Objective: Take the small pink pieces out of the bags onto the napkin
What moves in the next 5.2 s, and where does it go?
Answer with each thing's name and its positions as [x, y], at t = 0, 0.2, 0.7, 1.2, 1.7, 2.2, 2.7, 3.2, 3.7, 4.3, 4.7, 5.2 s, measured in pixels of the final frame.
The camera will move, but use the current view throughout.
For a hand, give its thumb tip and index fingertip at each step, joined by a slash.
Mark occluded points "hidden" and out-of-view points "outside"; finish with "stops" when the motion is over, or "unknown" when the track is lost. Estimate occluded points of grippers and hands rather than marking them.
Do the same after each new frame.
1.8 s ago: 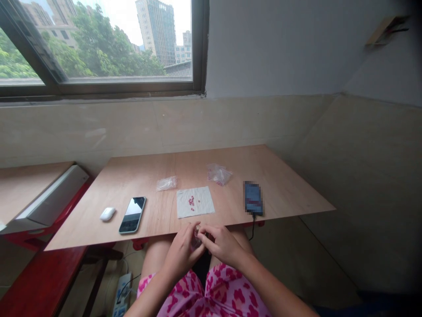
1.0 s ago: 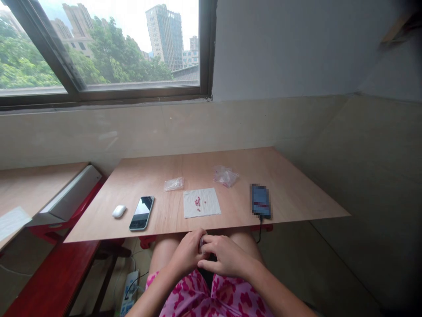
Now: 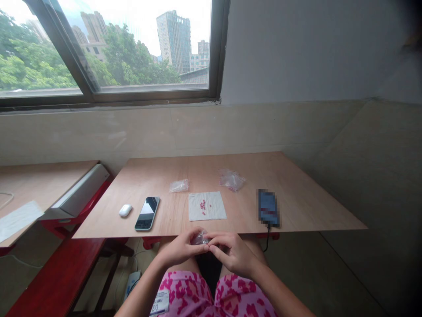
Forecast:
small clear plastic bag: [200, 239] [199, 231] [196, 200] [202, 200] [196, 193] [182, 181] [185, 184] [185, 182] [179, 185] stops
small clear plastic bag: hidden hidden hidden hidden hidden hidden hidden [230, 181] [231, 181] [216, 228] [211, 248] [212, 246]
left hand: [210, 246]/[210, 241] [206, 237]/[204, 230] [196, 207]/[199, 201] [201, 207]/[205, 201] [202, 196]/[201, 189] [182, 175]/[185, 175] [188, 186]/[186, 183] [184, 187]/[185, 181] [203, 225]/[207, 219] [212, 236]/[211, 235] [214, 244]/[211, 256] [213, 241]/[209, 253]
right hand: [211, 246]/[206, 251] [220, 224]/[216, 227] [213, 206]/[206, 192] [210, 209]/[203, 195] [211, 208]/[205, 192] [209, 185]/[203, 181] [204, 187]/[200, 186] [231, 179]/[230, 176] [232, 180]/[233, 175] [217, 232]/[220, 234] [211, 255]/[214, 256] [213, 251]/[211, 258]

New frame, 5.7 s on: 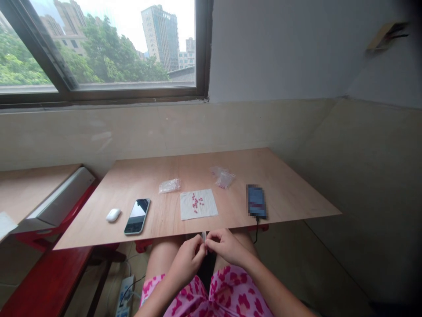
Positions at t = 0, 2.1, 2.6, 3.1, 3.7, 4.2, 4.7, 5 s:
small clear plastic bag: [204, 240] hidden hidden [203, 246] [201, 247] [200, 252] [185, 216] [192, 198]

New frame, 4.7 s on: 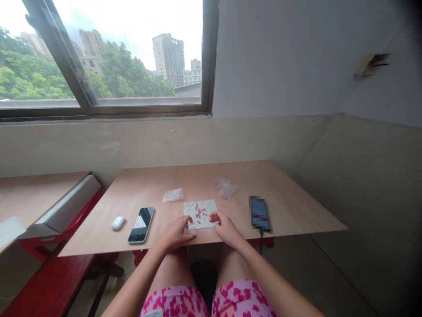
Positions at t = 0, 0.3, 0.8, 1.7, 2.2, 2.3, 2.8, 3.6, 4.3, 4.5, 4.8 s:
small clear plastic bag: [189, 226] [196, 208] [197, 211] [196, 204] [181, 190] [181, 191] [187, 192] [197, 210] [178, 194] stops
left hand: [194, 236]/[192, 226] [191, 216]/[193, 208] [193, 217]/[197, 206] [196, 209]/[196, 201] [182, 182]/[184, 185] [180, 180]/[182, 183] [191, 191]/[191, 188] [194, 204]/[196, 202] [180, 193]/[177, 186] [179, 195]/[179, 188] [177, 194]/[178, 187]
right hand: [214, 225]/[209, 218] [207, 214]/[202, 200] [202, 216]/[200, 202] [201, 215]/[201, 201] [202, 216]/[202, 200] [202, 216]/[201, 200] [202, 215]/[200, 201] [202, 215]/[200, 202] [212, 231]/[212, 231] [209, 222]/[208, 223] [209, 214]/[207, 214]

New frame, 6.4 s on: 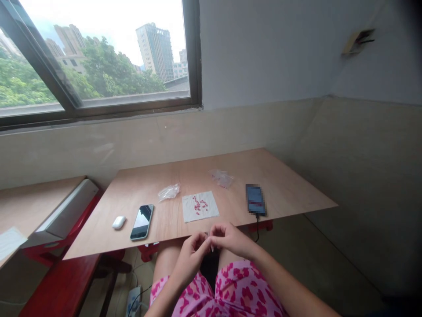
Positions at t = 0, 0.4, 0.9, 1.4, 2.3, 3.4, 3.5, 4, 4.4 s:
small clear plastic bag: [209, 241] [208, 250] [205, 243] [208, 244] [204, 247] [186, 206] [189, 206] [194, 202] [192, 199]
left hand: [211, 239]/[210, 248] [208, 242]/[209, 255] [206, 250]/[204, 258] [213, 257]/[207, 229] [212, 250]/[213, 236] [190, 212]/[188, 204] [190, 211]/[190, 202] [192, 209]/[194, 200] [193, 194]/[194, 194]
right hand: [207, 239]/[212, 240] [206, 250]/[210, 251] [211, 250]/[213, 252] [209, 241]/[212, 239] [216, 250]/[206, 252] [209, 207]/[205, 195] [207, 206]/[203, 192] [199, 210]/[198, 196] [203, 207]/[201, 192]

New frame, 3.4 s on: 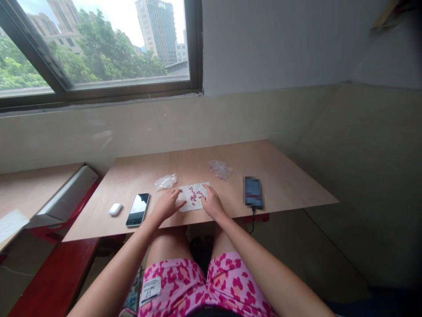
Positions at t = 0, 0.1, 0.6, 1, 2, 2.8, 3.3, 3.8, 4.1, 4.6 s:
small clear plastic bag: [181, 197] [185, 197] [190, 193] [188, 190] [172, 179] [163, 183] stops
small clear plastic bag: hidden hidden hidden hidden [223, 170] [202, 227] [200, 231] [198, 234] [198, 239] [201, 240]
left hand: [185, 203]/[183, 194] [186, 202]/[186, 193] [188, 200]/[190, 191] [189, 185]/[190, 185] [173, 184]/[171, 183] [200, 217]/[198, 227] unknown
right hand: [205, 199]/[202, 186] [202, 198]/[199, 183] [195, 201]/[195, 187] [199, 198]/[197, 183] [229, 171]/[227, 171] [199, 221]/[205, 223] unknown

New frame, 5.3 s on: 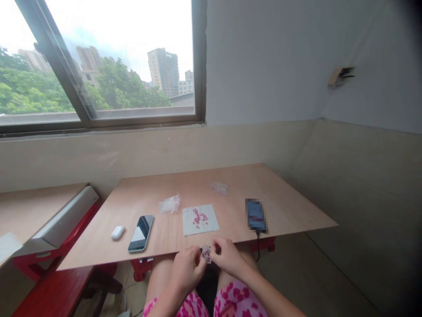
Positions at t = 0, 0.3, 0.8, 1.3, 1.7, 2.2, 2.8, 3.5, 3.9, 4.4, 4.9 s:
small clear plastic bag: [206, 254] [206, 254] [204, 252] [204, 254] [202, 259] [203, 257] [193, 245] [192, 214] [192, 212] [173, 200] [173, 202]
left hand: [202, 256]/[202, 260] [213, 266]/[209, 243] [212, 260]/[208, 243] [211, 267]/[212, 247] [212, 271]/[210, 258] [211, 267]/[210, 267] [200, 252]/[199, 243] [188, 220]/[191, 213] [193, 216]/[193, 208] [171, 193]/[174, 191] [183, 207]/[178, 198]
right hand: [213, 252]/[215, 254] [208, 250]/[213, 248] [207, 247]/[210, 248] [212, 254]/[210, 265] [208, 269]/[206, 265] [207, 273]/[201, 263] [211, 236]/[207, 232] [201, 225]/[198, 210] [201, 223]/[200, 207] [201, 223]/[201, 207] [207, 212]/[205, 204]

